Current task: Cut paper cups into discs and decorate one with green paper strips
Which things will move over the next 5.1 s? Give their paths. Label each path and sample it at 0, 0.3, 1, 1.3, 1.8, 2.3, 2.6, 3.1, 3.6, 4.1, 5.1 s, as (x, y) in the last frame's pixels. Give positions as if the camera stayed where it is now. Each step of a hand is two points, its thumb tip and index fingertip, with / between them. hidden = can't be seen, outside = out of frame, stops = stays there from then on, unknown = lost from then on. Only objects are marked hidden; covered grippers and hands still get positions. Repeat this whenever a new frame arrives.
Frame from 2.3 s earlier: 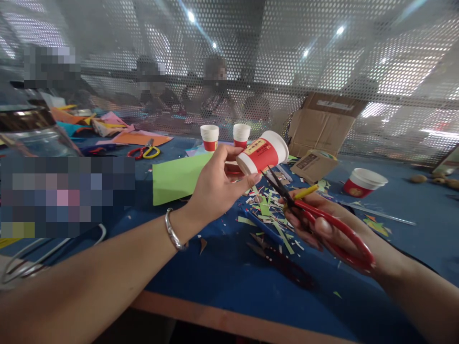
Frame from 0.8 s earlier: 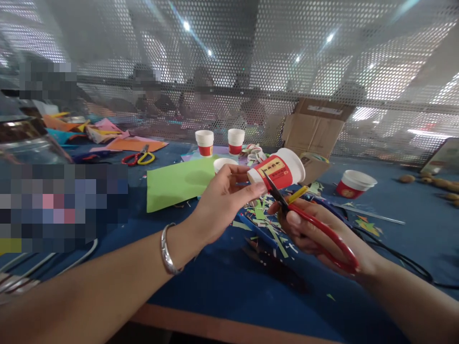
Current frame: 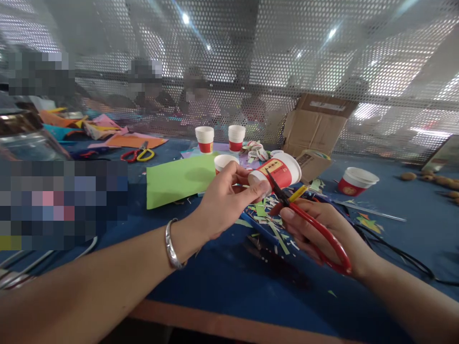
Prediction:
red and white paper cup: (275, 174) (276, 175) (278, 173) (278, 174) (280, 179) (277, 170) (277, 170) (277, 175) (285, 172) (278, 175) (280, 180)
scissors with red and yellow handles: (296, 209) (298, 211) (301, 215) (295, 216) (297, 218) (294, 215) (296, 216) (296, 218) (303, 216) (297, 217) (296, 219)
left hand: (272, 182)/(252, 180) (273, 185)/(253, 181) (276, 194)/(262, 181) (266, 173)/(255, 176) (272, 184)/(259, 186) (273, 185)/(255, 175) (272, 188)/(256, 179) (273, 197)/(263, 186) (268, 172)/(258, 173) (269, 180)/(256, 182) (273, 191)/(259, 185)
right hand: (276, 212)/(293, 229) (276, 214)/(296, 234) (274, 224)/(302, 240) (271, 226)/(291, 239) (271, 224)/(296, 240) (270, 221)/(296, 241) (271, 222)/(298, 246) (271, 223)/(296, 243) (277, 215)/(303, 243) (271, 220)/(299, 243) (271, 220)/(302, 249)

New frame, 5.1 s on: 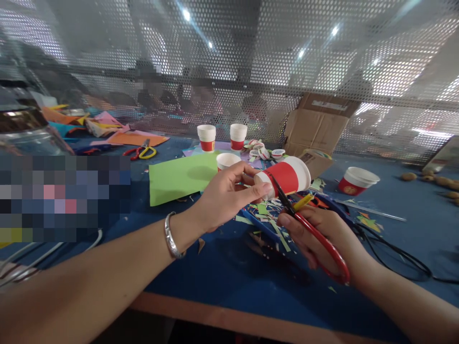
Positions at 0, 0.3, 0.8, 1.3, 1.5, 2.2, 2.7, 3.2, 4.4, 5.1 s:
red and white paper cup: (283, 178) (285, 178) (284, 173) (285, 173) (286, 172) (283, 172) (282, 168) (282, 172) (288, 173) (288, 172)
left hand: (276, 188)/(262, 183) (275, 189)/(264, 182) (274, 193)/(267, 174) (278, 195)/(268, 175) (275, 178)/(262, 174) (272, 179)/(258, 179) (274, 184)/(261, 175) (275, 187)/(261, 179) (272, 173)/(262, 180) (275, 181)/(261, 179)

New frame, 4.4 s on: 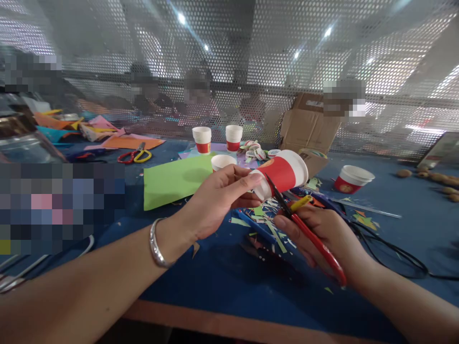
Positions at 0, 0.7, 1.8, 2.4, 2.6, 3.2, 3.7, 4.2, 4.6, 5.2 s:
left hand: (264, 175)/(255, 181) (267, 182)/(254, 181) (267, 190)/(255, 180) (265, 184)/(252, 177) (268, 186)/(253, 182) (268, 187)/(254, 170) (273, 197)/(258, 180) (274, 197)/(258, 179) (273, 204)/(263, 182) (266, 198)/(266, 179)

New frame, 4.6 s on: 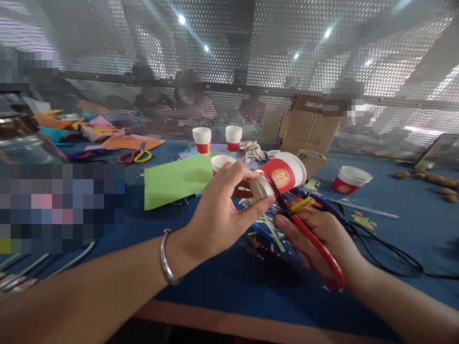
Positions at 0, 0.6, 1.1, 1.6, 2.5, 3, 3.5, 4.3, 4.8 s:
red and white paper cup: (280, 175) (284, 171) (283, 172) (286, 172) (278, 170) (267, 204) stops
scissors with red and yellow handles: (293, 217) (294, 216) (293, 216) (294, 218) (296, 216) (313, 202) (294, 217) (296, 203) (293, 204)
round white paper cup base: hidden hidden hidden hidden hidden (248, 171) (229, 157) (261, 188) (262, 195)
left hand: (271, 203)/(261, 182) (264, 198)/(264, 179) (262, 194)/(266, 180) (265, 198)/(271, 186) (264, 197)/(269, 187) (255, 183)/(250, 161) (220, 150)/(223, 145) (255, 194)/(261, 167) (254, 199)/(264, 173)
right hand: (270, 223)/(299, 251) (270, 223)/(291, 243) (267, 223)/(289, 239) (267, 221)/(284, 238) (269, 218)/(295, 240) (283, 198)/(305, 229) (275, 217)/(281, 213) (277, 215)/(287, 200) (283, 214)/(287, 196)

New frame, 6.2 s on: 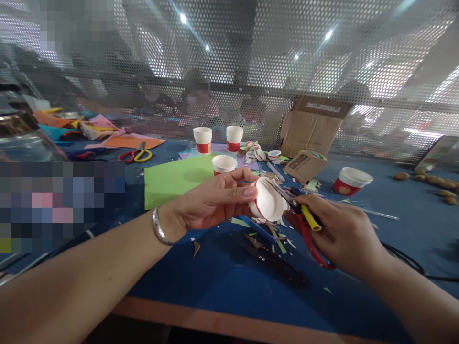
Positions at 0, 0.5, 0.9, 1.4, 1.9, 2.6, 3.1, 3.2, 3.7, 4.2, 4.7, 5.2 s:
scissors with red and yellow handles: (299, 211) (299, 214) (300, 218) (302, 219) (305, 209) (306, 207) (308, 207) (306, 205) (304, 202) (299, 203) (301, 208) (302, 210)
round white paper cup base: (266, 200) (268, 205) (267, 212) (269, 217) (259, 191) (261, 186) (279, 212) (278, 211) (267, 185) stops
left hand: (259, 193)/(259, 186) (259, 194)/(257, 190) (256, 199)/(258, 194) (257, 202)/(263, 198) (256, 195)/(265, 174) (274, 212)/(256, 163) (289, 244)/(286, 185) (290, 235)/(290, 196) (272, 200)/(259, 170) (281, 216)/(262, 171) (280, 216)/(260, 175) (272, 204)/(253, 175)
right hand: (303, 216)/(291, 205) (313, 221)/(292, 208) (314, 225)/(290, 209) (314, 223)/(292, 212) (291, 209)/(297, 208) (281, 214)/(289, 208) (279, 210)/(295, 214) (281, 210)/(294, 212) (282, 214)/(293, 206) (281, 217)/(289, 197) (295, 211)/(293, 200) (301, 216)/(292, 202)

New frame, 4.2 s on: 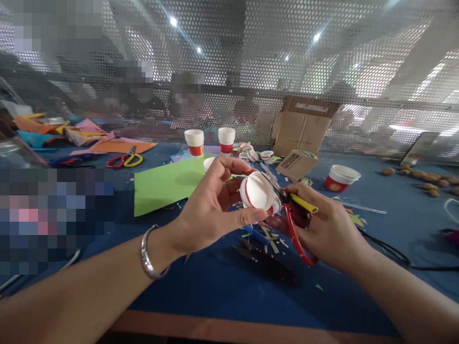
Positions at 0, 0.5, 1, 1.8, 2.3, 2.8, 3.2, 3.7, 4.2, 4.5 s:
scissors with red and yellow handles: (288, 204) (291, 208) (292, 210) stops
round white paper cup base: (257, 192) (256, 193) (255, 190) (257, 198) (256, 198) (258, 203) (258, 196) (256, 199) (258, 198) (260, 200)
left hand: (267, 218)/(249, 174) (267, 218)/(247, 178) (259, 207)/(241, 178) (258, 212)/(245, 186) (256, 205)/(246, 185) (257, 216)/(247, 189) (254, 198)/(245, 186) (253, 201)/(246, 188) (254, 194)/(250, 189) (254, 193)/(246, 189)
right hand: (272, 218)/(279, 198) (285, 212)/(282, 201) (291, 216)/(282, 202) (289, 216)/(285, 209) (283, 215)/(286, 215) (287, 216)/(285, 212) (294, 215)/(287, 211) (300, 217)/(284, 209) (299, 215)/(286, 210) (292, 213)/(284, 211)

